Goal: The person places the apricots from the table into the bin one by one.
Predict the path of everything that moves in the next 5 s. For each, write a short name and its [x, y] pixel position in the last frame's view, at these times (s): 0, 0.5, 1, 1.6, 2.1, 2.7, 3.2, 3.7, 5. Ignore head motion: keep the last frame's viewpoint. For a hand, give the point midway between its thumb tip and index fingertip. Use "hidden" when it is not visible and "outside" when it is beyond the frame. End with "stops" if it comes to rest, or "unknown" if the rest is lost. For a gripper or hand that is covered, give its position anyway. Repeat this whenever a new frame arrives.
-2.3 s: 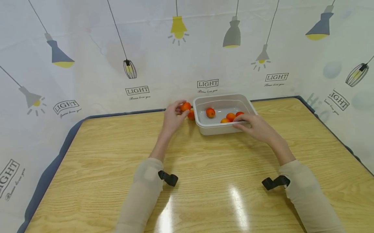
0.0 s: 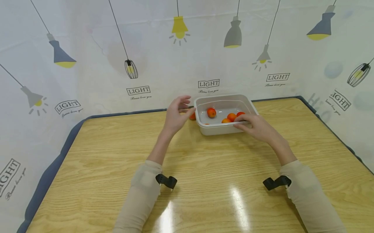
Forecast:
orange-red apricot: [192, 116] [192, 116] [192, 116] [192, 116] [191, 114] [191, 114] [191, 115] [186, 115] [193, 105]
left hand: [193, 104] [186, 102] [183, 106] [190, 112] [193, 113] [193, 114] [194, 114] [187, 114] [194, 104]

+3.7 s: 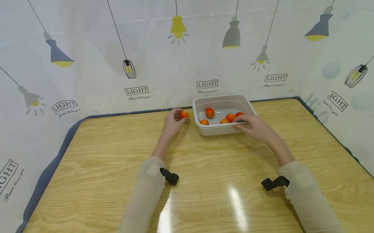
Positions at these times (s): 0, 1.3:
orange-red apricot: [184, 115] [191, 105]
left hand: [186, 114] [192, 105]

